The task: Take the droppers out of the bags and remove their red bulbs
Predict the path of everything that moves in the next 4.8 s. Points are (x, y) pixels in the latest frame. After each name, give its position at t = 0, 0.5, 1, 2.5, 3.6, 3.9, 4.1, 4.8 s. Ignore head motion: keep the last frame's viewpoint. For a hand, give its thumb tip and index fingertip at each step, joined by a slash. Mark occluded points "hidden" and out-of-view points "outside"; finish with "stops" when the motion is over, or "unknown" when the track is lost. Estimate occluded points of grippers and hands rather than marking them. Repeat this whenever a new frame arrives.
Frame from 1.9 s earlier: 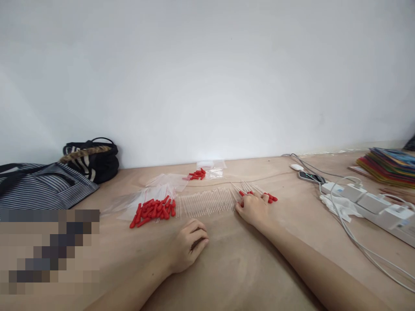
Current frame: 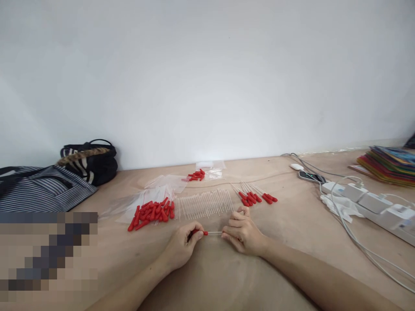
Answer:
red dropper bulb: (202, 233) (153, 229) (146, 227) (148, 227) (148, 227) (148, 227) hidden hidden
clear glass dropper tube: (217, 233) (239, 195) (235, 195) hidden hidden hidden hidden hidden
red dropper bulb: hidden hidden hidden (214, 229) (207, 233) (191, 228) (177, 225) (155, 228)
clear glass dropper tube: hidden hidden hidden (204, 209) (217, 232) (227, 220) (236, 198) (233, 197)
left hand: (200, 230)/(201, 238) (157, 230)/(160, 226) (151, 226)/(151, 228) (210, 213)/(214, 218) (207, 232)/(208, 238) (190, 228)/(192, 231) (176, 227)/(181, 225) (167, 232)/(171, 229)
right hand: (225, 233)/(229, 238) (246, 201)/(241, 201) (239, 197)/(239, 203) (213, 218)/(213, 226) (220, 231)/(220, 234) (236, 220)/(231, 222) (245, 207)/(238, 203) (237, 199)/(236, 205)

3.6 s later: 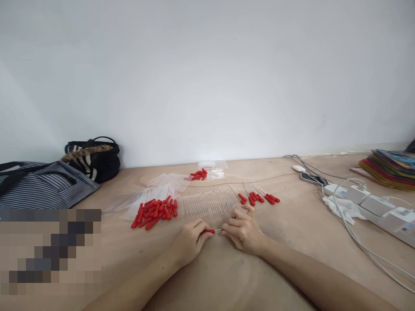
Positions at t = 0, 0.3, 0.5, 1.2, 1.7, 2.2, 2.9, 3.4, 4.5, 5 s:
red dropper bulb: (209, 232) (193, 226) (180, 223) (158, 225) stops
clear glass dropper tube: (219, 231) (230, 218) (238, 197) (235, 196) hidden hidden hidden hidden hidden hidden
red dropper bulb: (243, 202) (243, 202) (243, 202) (243, 200) (243, 199) (233, 200) (210, 224) (210, 231) (179, 211) (142, 210)
clear glass dropper tube: hidden hidden hidden hidden (236, 190) (227, 187) (221, 224) (221, 231) (240, 196) (238, 196)
left hand: (209, 230)/(211, 236) (193, 226)/(194, 229) (179, 224)/(184, 222) (170, 229)/(173, 227) (214, 234)/(217, 237) (214, 220)/(219, 221) (210, 226)/(213, 230) (208, 231)/(208, 238) (176, 214)/(179, 210) (144, 213)/(141, 213)
right hand: (223, 229)/(222, 233) (238, 219)/(233, 221) (247, 206)/(240, 202) (239, 198)/(238, 204) (241, 194)/(244, 198) (233, 196)/(234, 204) (222, 227)/(217, 220) (224, 229)/(226, 233) (246, 203)/(241, 200) (241, 198)/(241, 204)

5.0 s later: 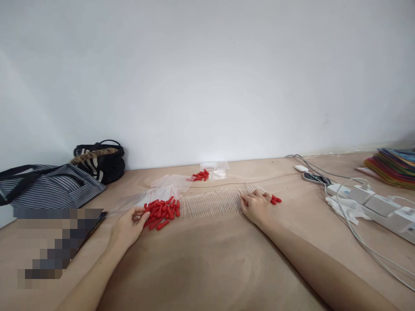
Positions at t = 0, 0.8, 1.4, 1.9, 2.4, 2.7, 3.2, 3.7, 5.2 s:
red dropper bulb: hidden (247, 198) (211, 222) (212, 230) (197, 226) (160, 210) (144, 210) hidden hidden
clear glass dropper tube: hidden (240, 192) (222, 217) (221, 229) (225, 215) (246, 196) (243, 198) hidden hidden
red dropper bulb: (253, 200) (253, 200) (253, 200) (253, 200) (253, 200) (253, 200) (253, 200) (253, 200) (218, 226)
clear glass dropper tube: hidden hidden (248, 189) (248, 189) (248, 189) (248, 189) (248, 189) (248, 189) (214, 203)
left hand: (148, 213)/(145, 213) (216, 231)/(217, 236) (215, 222)/(218, 223) (215, 230)/(213, 236) (202, 228)/(202, 232) (162, 215)/(165, 208) (149, 209)/(148, 210) (177, 221)/(179, 219) (220, 215)/(223, 224)
right hand: (243, 198)/(243, 204) (247, 197)/(249, 203) (225, 213)/(227, 215) (223, 228)/(224, 232) (234, 220)/(226, 218) (249, 198)/(245, 195) (248, 195)/(246, 201) (257, 192)/(260, 199) (221, 220)/(224, 232)

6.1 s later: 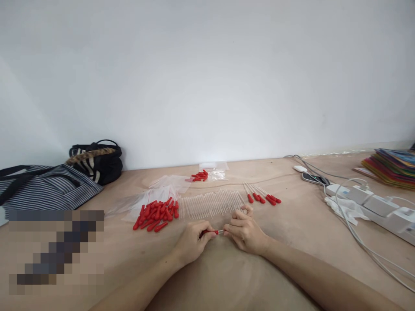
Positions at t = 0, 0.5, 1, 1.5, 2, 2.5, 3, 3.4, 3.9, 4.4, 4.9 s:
red dropper bulb: (212, 232) (166, 219) (157, 224) hidden hidden hidden hidden hidden hidden hidden hidden
clear glass dropper tube: (222, 232) (248, 194) (243, 197) hidden hidden hidden hidden hidden hidden hidden hidden
red dropper bulb: (250, 199) (250, 199) (250, 199) (250, 199) (250, 199) (236, 205) (211, 222) (214, 235) (213, 236) (212, 238) (189, 223)
clear glass dropper tube: (246, 188) (246, 188) (246, 188) (246, 188) (246, 189) (229, 192) (220, 214) (224, 234) (223, 234) (223, 236) (247, 195)
left hand: (212, 231)/(210, 240) (169, 221)/(172, 217) (165, 223)/(165, 220) (204, 235)/(208, 239) (208, 235)/(213, 239) (209, 230)/(214, 231) (216, 223)/(215, 228) (216, 234)/(214, 242) (214, 234)/(210, 243) (211, 239)/(211, 248) (186, 224)/(190, 223)
right hand: (228, 229)/(228, 235) (253, 200)/(250, 198) (247, 197)/(245, 199) (252, 198)/(256, 207) (252, 197)/(253, 203) (240, 201)/(243, 210) (224, 224)/(226, 219) (228, 232)/(230, 235) (228, 233)/(230, 237) (227, 234)/(228, 236) (251, 202)/(244, 198)

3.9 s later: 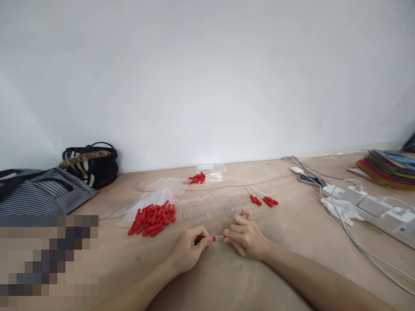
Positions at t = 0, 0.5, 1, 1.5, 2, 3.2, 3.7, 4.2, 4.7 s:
red dropper bulb: (210, 239) (208, 242) (186, 227) (161, 214) hidden hidden hidden hidden hidden
clear glass dropper tube: (220, 238) (219, 240) (244, 197) (243, 200) (240, 202) hidden hidden hidden hidden
red dropper bulb: (253, 200) (253, 200) hidden hidden hidden (221, 223) (202, 231) (195, 230) (158, 213)
clear glass dropper tube: (247, 190) (247, 190) hidden hidden hidden (213, 204) (214, 230) (223, 226) (247, 200)
left hand: (212, 237)/(207, 247) (208, 242)/(208, 251) (183, 227)/(187, 227) (169, 211)/(166, 209) (184, 226)/(184, 229) (221, 211)/(225, 218) (205, 233)/(211, 231) (198, 229)/(199, 236) (164, 214)/(165, 210)
right hand: (226, 236)/(228, 240) (225, 237)/(225, 239) (248, 204)/(242, 200) (247, 197)/(245, 200) (243, 199)/(242, 202) (223, 219)/(223, 225) (219, 236)/(216, 228) (229, 227)/(230, 234) (252, 199)/(249, 200)

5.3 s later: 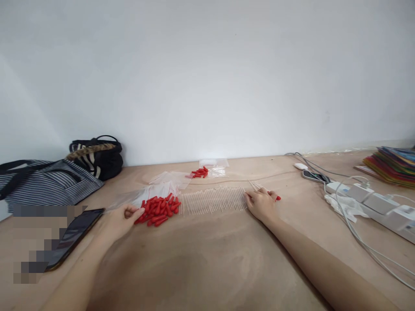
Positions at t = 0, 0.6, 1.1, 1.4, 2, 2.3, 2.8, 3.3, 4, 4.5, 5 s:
red dropper bulb: hidden hidden (265, 194) (258, 195) (210, 219) (210, 223) (214, 229) (204, 223) (140, 204) (135, 211) hidden
clear glass dropper tube: hidden hidden (256, 186) (248, 185) (201, 201) (223, 219) (222, 228) (230, 207) (248, 195) hidden hidden
left hand: (143, 209)/(137, 215) (131, 205)/(128, 214) (194, 225)/(193, 227) (215, 231)/(217, 235) (211, 211)/(212, 219) (213, 223)/(215, 227) (213, 228)/(212, 236) (205, 223)/(207, 227) (142, 204)/(138, 202) (137, 203)/(137, 203) (133, 199)/(132, 198)
right hand: (247, 194)/(247, 199) (256, 190)/(255, 194) (261, 192)/(263, 197) (255, 192)/(257, 199) (226, 216)/(226, 214) (225, 223)/(225, 211) (224, 227)/(228, 232) (239, 210)/(232, 208) (252, 197)/(249, 198) (257, 190)/(255, 193) (272, 189)/(269, 191)

